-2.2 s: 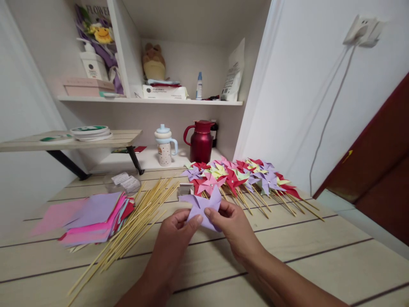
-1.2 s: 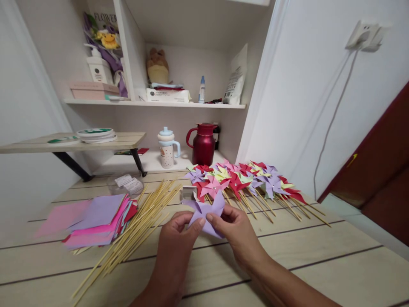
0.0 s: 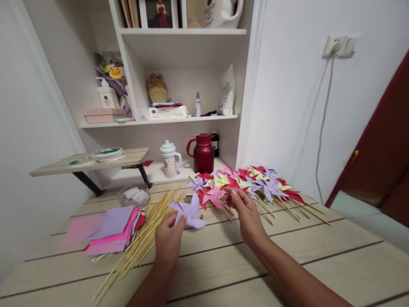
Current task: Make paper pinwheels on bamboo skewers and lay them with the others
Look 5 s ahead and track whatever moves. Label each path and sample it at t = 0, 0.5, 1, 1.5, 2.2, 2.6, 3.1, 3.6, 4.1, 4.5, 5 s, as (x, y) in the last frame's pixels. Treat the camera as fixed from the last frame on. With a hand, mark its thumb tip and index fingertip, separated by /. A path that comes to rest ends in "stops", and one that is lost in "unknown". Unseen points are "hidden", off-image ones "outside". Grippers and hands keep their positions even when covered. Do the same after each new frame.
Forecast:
purple paper pinwheel: (189, 212) (180, 204) (172, 203) (179, 207) (178, 208) (176, 207) (177, 208) stops
left hand: (186, 214)/(186, 213) (178, 207)/(177, 203) (172, 206)/(171, 203) (178, 209)/(178, 206) (177, 210)/(176, 208) (175, 210)/(175, 207) (177, 210)/(176, 209) (177, 211)/(177, 210) (178, 212)/(177, 210) stops
right hand: (232, 190)/(225, 189) (219, 203)/(216, 203) (206, 223)/(199, 219) (205, 225)/(198, 224) (206, 226)/(198, 223) (205, 228)/(197, 230) (205, 226)/(197, 226) (206, 225)/(197, 225) (207, 228)/(202, 231) (203, 230)/(198, 224) (204, 231)/(196, 228)

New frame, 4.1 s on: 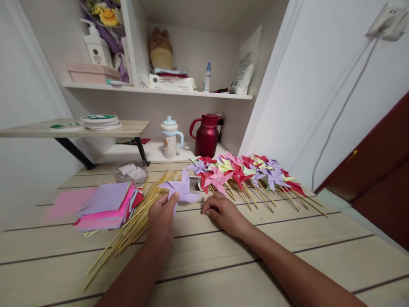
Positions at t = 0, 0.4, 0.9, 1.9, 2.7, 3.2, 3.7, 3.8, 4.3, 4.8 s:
right hand: (209, 210)/(203, 213) (204, 212)/(199, 206) (205, 213)/(197, 210) (204, 214)/(198, 213) (201, 217)/(196, 214) (203, 216)/(198, 213) (202, 215)/(200, 214) (202, 216)/(199, 213) (202, 216)/(199, 214) (204, 214)/(202, 216)

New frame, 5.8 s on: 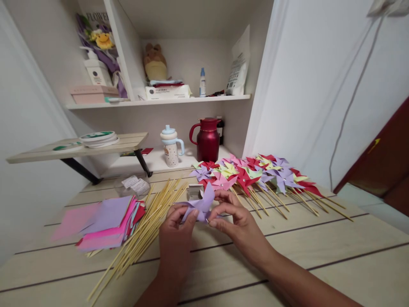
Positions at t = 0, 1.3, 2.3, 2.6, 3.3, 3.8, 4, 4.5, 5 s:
purple paper pinwheel: (200, 207) (205, 211) (207, 212) (208, 214) (209, 215) stops
left hand: (197, 210)/(197, 213) (202, 214)/(201, 218) (204, 216)/(204, 219) (204, 218)/(204, 220) (205, 216)/(205, 218) (203, 217)/(204, 218) (206, 218)/(207, 219) (205, 217)/(205, 219) (204, 218)/(207, 217)
right hand: (209, 219)/(210, 221) (211, 218)/(213, 222) (212, 218)/(214, 222) (211, 218)/(213, 221) (212, 218)/(223, 202) (210, 218)/(208, 209) stops

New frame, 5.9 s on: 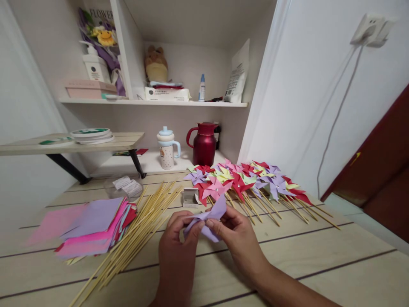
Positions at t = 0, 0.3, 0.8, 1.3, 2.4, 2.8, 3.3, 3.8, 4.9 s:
purple paper pinwheel: (207, 218) (210, 223) (221, 244) (224, 252) (217, 218) (210, 227) (231, 209) (233, 205) (235, 205)
left hand: (201, 221)/(199, 222) (201, 224)/(203, 229) (201, 239)/(214, 240) (205, 241)/(217, 243) (201, 222)/(194, 208) (209, 232)/(202, 216) (176, 212)/(178, 202) (184, 222)/(193, 217) (133, 250)/(135, 257)
right hand: (207, 221)/(206, 214) (209, 224)/(210, 221) (216, 228)/(222, 213) (218, 238)/(223, 236) (216, 217)/(216, 212) (215, 224)/(219, 230) (225, 211)/(226, 207) (231, 205)/(235, 200) (233, 206)/(233, 201)

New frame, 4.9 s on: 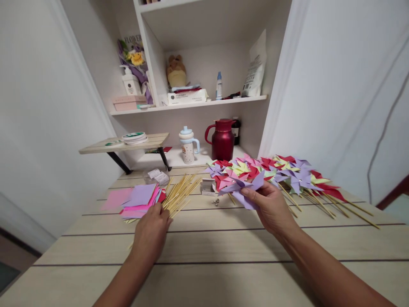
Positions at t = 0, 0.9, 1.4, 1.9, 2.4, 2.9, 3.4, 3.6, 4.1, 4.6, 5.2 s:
purple paper pinwheel: (243, 189) (242, 189) (242, 189) (242, 189) (246, 186) (245, 187) (252, 184) (251, 184) (242, 192) stops
bamboo skewer: hidden (174, 219) (176, 227) (189, 210) (214, 228) (208, 212) (202, 196) (198, 207) (188, 209) stops
left hand: (166, 218)/(167, 223) (171, 216)/(172, 224) (168, 216)/(171, 219) (183, 208)/(185, 209) (207, 226)/(213, 227) (220, 215)/(224, 220) (199, 198)/(205, 197) (203, 204)/(208, 203) (187, 206)/(188, 209) (184, 212)/(184, 215) (186, 215)/(186, 215)
right hand: (241, 190)/(243, 187) (241, 191)/(243, 187) (241, 191)/(243, 188) (242, 191)/(243, 186) (247, 189)/(249, 184) (246, 189)/(249, 185) (252, 185)/(255, 180) (251, 186)/(254, 181) (244, 191)/(246, 186) (243, 193)/(245, 187) (242, 195)/(244, 190)

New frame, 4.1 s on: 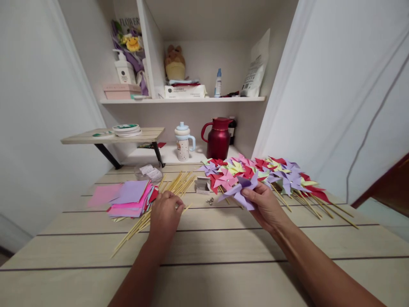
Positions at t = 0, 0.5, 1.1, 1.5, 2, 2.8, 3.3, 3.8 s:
bamboo skewer: (181, 207) (180, 211) (179, 208) (181, 211) (183, 216) (168, 246) (183, 235) (190, 221)
left hand: (180, 204)/(182, 207) (177, 211)/(177, 213) (179, 214)/(179, 213) (182, 217)/(185, 215) (176, 221)/(178, 224) (171, 257)/(164, 246) (173, 237)/(179, 240) (183, 223)/(186, 226)

